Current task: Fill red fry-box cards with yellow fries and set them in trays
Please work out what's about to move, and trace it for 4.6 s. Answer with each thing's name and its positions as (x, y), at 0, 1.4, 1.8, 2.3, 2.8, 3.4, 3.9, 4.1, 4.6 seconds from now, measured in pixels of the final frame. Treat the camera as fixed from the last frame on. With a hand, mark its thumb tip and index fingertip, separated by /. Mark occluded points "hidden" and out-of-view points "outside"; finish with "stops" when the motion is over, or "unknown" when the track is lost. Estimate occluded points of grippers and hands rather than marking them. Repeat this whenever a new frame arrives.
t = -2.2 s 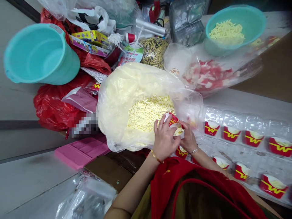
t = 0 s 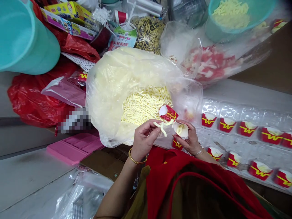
red fry-box card with yellow W: (182, 131) (171, 124) (164, 120) (158, 116) (156, 119) (164, 116) (163, 116) (165, 119) (198, 121)
small bunch of yellow fries: hidden hidden hidden (142, 119) (152, 115) hidden hidden hidden hidden
left hand: (161, 129)/(162, 129) (148, 109)/(147, 112) (142, 113)/(137, 117) (142, 118)/(141, 119) (151, 119)/(148, 122) (155, 110)/(156, 110) (154, 114)/(153, 111) (166, 128)/(166, 121) (204, 131)/(206, 126)
right hand: (174, 136)/(182, 122) (168, 129)/(173, 115) (162, 126)/(166, 111) (156, 122)/(158, 108) (154, 125)/(154, 112) (163, 124)/(166, 111) (162, 123)/(166, 109) (162, 125)/(164, 111) (197, 129)/(205, 116)

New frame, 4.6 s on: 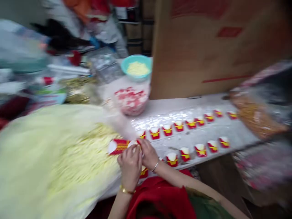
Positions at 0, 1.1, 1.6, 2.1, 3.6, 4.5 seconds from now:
red fry-box card with yellow W: (136, 146) (243, 135) (238, 134) hidden hidden hidden
left hand: (141, 152)/(143, 147) (242, 136)/(240, 137) (229, 128)/(229, 128) (116, 148)/(115, 147) (78, 156)/(77, 154) (105, 166)/(107, 169)
right hand: (140, 152)/(138, 139) (242, 139)/(244, 136) (242, 139)/(242, 138) unknown

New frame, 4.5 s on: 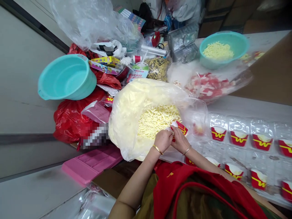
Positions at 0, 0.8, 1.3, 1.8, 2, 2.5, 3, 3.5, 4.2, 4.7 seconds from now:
red fry-box card with yellow W: (172, 135) (176, 131) (170, 133) (174, 132) (177, 134) (182, 129) (173, 129) (179, 133) (180, 128) (180, 129)
small bunch of yellow fries: hidden (157, 126) (167, 129) (172, 129) hidden hidden hidden hidden hidden hidden
left hand: (172, 134)/(172, 137) (160, 124)/(157, 127) (169, 131)/(167, 133) (173, 131)/(175, 130) (176, 133)/(177, 135) (172, 119)/(170, 120) (167, 125)/(165, 127) (177, 133)/(178, 136) (163, 118)/(163, 119) (174, 125)/(173, 125)
right hand: (170, 138)/(170, 126) (173, 137)/(178, 123) (169, 137)/(168, 126) (172, 137)/(173, 124) (175, 136)/(175, 125) (179, 134)/(186, 121) (172, 134)/(175, 121) (177, 137)/(177, 125) (178, 134)/(183, 122) (178, 135)/(182, 122)

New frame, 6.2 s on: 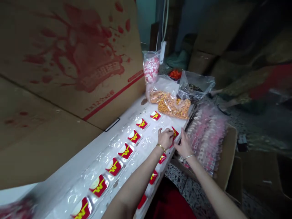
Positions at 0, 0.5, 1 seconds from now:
red fry-box card with yellow W: (174, 133) (178, 129) (178, 130)
left hand: (172, 137)/(175, 137) (177, 130)/(177, 132) (176, 131)/(178, 129)
right hand: (174, 141)/(181, 128) (180, 134)/(180, 127) (179, 132)/(177, 127)

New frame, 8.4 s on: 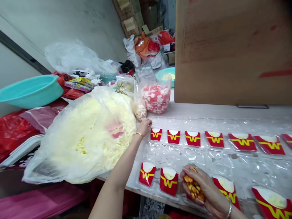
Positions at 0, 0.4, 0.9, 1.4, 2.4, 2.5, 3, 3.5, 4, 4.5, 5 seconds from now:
handful of small orange pieces: (194, 187) (197, 179) (200, 171) (213, 167) (222, 161) (225, 162) (227, 157) (233, 157) (245, 154) (249, 155) (253, 156)
left hand: (151, 125)/(153, 125) (155, 127)/(159, 125) (198, 149)/(196, 150) (171, 124)/(170, 125) (193, 125)/(190, 124) (190, 124)/(189, 124) (189, 126)/(189, 127) (231, 149)/(229, 147) (215, 123)/(213, 117) (205, 126)/(216, 120) (254, 142)/(253, 141)
right hand: (186, 168)/(185, 178) (187, 166)/(189, 174) (189, 161)/(193, 167) (208, 150)/(204, 155) (217, 149)/(214, 151) (220, 150)/(217, 151) (225, 143)/(220, 147) (233, 141)/(226, 146) (247, 139)/(239, 145) (247, 142)/(241, 145) (254, 140)/(244, 144)

